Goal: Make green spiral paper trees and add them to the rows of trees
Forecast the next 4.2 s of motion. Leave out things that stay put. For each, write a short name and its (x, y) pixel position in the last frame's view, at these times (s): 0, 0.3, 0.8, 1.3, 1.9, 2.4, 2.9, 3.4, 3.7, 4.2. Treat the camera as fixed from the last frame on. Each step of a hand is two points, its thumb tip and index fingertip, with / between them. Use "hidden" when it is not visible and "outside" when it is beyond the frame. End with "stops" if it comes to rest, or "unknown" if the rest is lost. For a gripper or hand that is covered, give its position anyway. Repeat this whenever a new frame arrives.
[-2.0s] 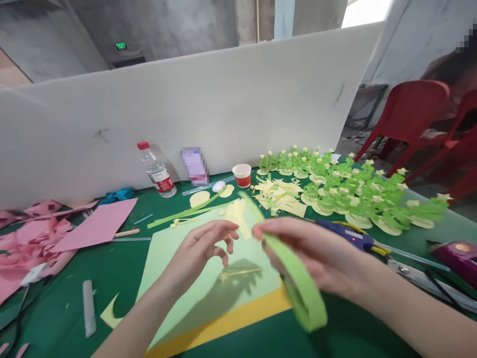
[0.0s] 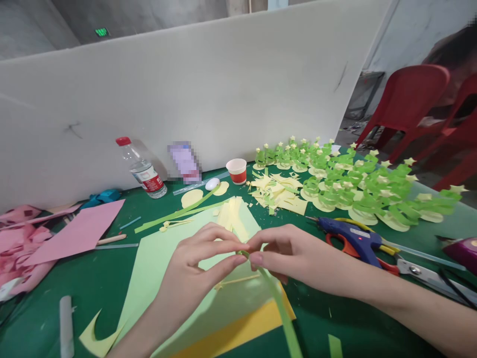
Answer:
green paper strip: (280, 303) (278, 303) (279, 300) (293, 297) (296, 308) (293, 315) (291, 310) (287, 301) (287, 302) (293, 307)
left hand: (245, 256)/(255, 261) (246, 257)/(258, 264) (248, 262)/(260, 275) (248, 262)/(259, 267) (248, 259)/(257, 267) (247, 260)/(253, 277) (251, 262)/(248, 280) (251, 266)/(252, 272) (247, 265)/(256, 269) (247, 272)/(257, 285)
right hand: (242, 261)/(245, 272) (238, 268)/(243, 271) (235, 270)/(244, 275) (239, 272)/(248, 273) (240, 296)/(247, 280) (238, 290)/(243, 281) (236, 284)/(246, 283) (237, 273)/(247, 276) (236, 270)/(246, 274) (237, 278)/(243, 279)

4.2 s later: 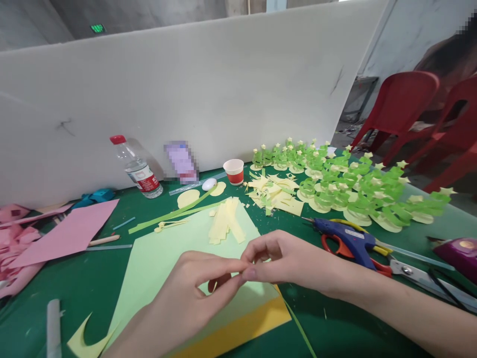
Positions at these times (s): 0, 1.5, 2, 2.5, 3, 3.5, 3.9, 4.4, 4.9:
green paper strip: (288, 309) (299, 301) (291, 303) (291, 300) (301, 291) (295, 297) (301, 309) (300, 302) (296, 312)
left hand: (243, 274)/(253, 287) (239, 263)/(241, 274) (245, 268)/(257, 279) (247, 274)/(240, 286) (243, 263)/(261, 269) (245, 268)/(246, 281) (254, 272)/(253, 286) (251, 279)/(237, 292) (254, 281)/(263, 284)
right hand: (233, 280)/(238, 281) (236, 291)/(238, 278) (232, 275)/(240, 277) (236, 294)/(241, 288) (234, 271)/(246, 281) (235, 289)/(236, 287) (231, 287)/(240, 288) (241, 309)/(244, 299) (238, 294)/(246, 291)

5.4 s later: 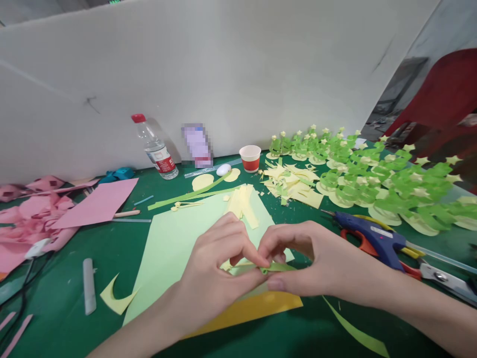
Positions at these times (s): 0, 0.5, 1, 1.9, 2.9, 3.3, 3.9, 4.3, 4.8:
green paper strip: (287, 268) (314, 290) (329, 294) (304, 301) (315, 294) (304, 300) (344, 287) (307, 290) (310, 298)
left hand: (269, 259)/(264, 275) (264, 251)/(272, 258) (271, 262)/(267, 277) (270, 266)/(257, 278) (275, 258)/(257, 274) (271, 261)/(278, 273) (275, 262)/(282, 275) (265, 267)/(253, 274) (273, 273)/(274, 290)
right hand: (260, 286)/(263, 279) (260, 269)/(261, 265) (262, 289)/(261, 277) (259, 286)/(264, 281) (253, 269)/(260, 276) (256, 271)/(259, 273) (257, 270)/(261, 275) (256, 282)/(259, 275) (263, 287)/(262, 283)

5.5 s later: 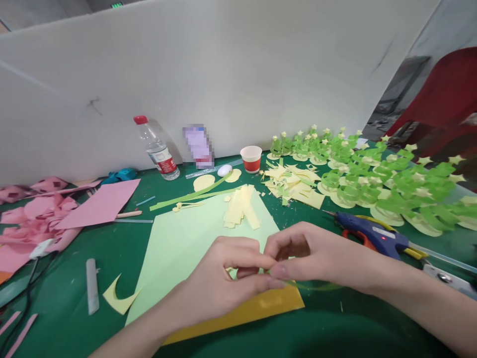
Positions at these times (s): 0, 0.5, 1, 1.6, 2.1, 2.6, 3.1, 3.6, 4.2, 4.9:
green paper strip: (309, 288) (317, 300) (265, 275) (260, 266) (308, 295) (260, 268) (300, 288) (300, 292) (260, 270) (263, 267)
left hand: (286, 282)/(286, 294) (280, 275)/(285, 289) (280, 277)/(260, 287) (271, 270)/(260, 279) (273, 274)/(291, 291) (275, 272)/(259, 281) (281, 272)/(268, 286) (279, 274)/(283, 291) (278, 276)/(256, 280) (274, 266)/(257, 276)
right hand: (261, 281)/(269, 285) (261, 277)/(268, 281) (262, 295)/(268, 287) (264, 295)/(262, 284) (263, 281)/(264, 280) (259, 280)/(262, 278) (261, 282)/(265, 284) (261, 280)/(265, 283) (259, 283)/(265, 283) (261, 286)/(261, 278)

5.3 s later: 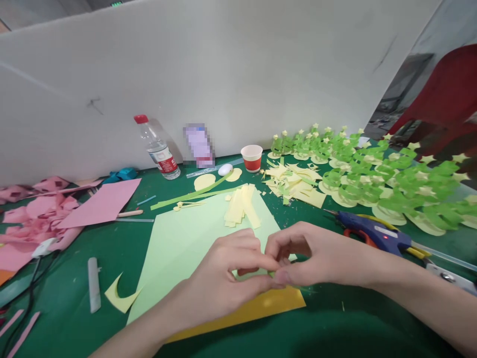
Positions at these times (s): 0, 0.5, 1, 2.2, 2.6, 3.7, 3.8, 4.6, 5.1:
green paper strip: (274, 272) (265, 268) (265, 272) (262, 261) (254, 252) (268, 254) (269, 254) (266, 234) (255, 238)
left hand: (278, 277)/(283, 291) (283, 277)/(278, 290) (275, 271)/(263, 282) (269, 261)/(271, 268) (264, 248)/(258, 257) (267, 255)/(267, 258) (266, 254)/(265, 261) (274, 261)/(255, 236) (246, 241)/(266, 226)
right hand: (267, 288)/(273, 284) (261, 281)/(267, 281) (267, 290)/(267, 281) (269, 288)/(265, 276) (254, 269)/(257, 265) (262, 264)/(266, 261) (261, 263)/(266, 259) (266, 245)/(269, 244) (272, 239)/(266, 235)

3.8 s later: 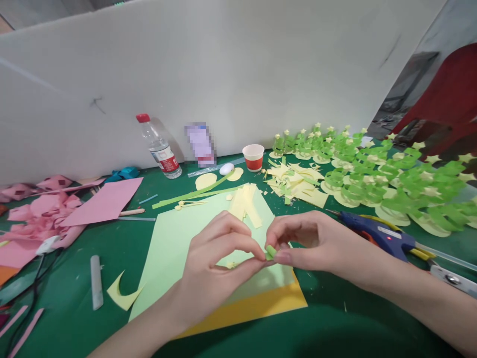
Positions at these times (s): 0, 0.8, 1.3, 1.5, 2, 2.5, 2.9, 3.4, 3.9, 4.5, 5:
green paper strip: (271, 253) (268, 233) (257, 237) (262, 240) (272, 222) (274, 223) (276, 221) (273, 222) (274, 234) (258, 246) (252, 251)
left hand: (268, 253)/(267, 261) (276, 260)/(257, 235) (247, 240)/(268, 225) (253, 245)/(266, 232) (249, 215)/(250, 193) (199, 144)/(192, 142) (201, 141)/(194, 140) (214, 148)/(208, 144) (266, 234)/(264, 236) (268, 249)/(263, 262) (274, 260)/(259, 264)
right hand: (263, 262)/(268, 258) (268, 244)/(271, 243) (274, 238)/(268, 234) (271, 240)/(265, 230) (269, 223)/(265, 218) (270, 222)/(265, 217) (276, 224)/(268, 216) (276, 224)/(269, 216) (281, 231)/(274, 234) (273, 247)/(265, 249) (276, 250)/(271, 258)

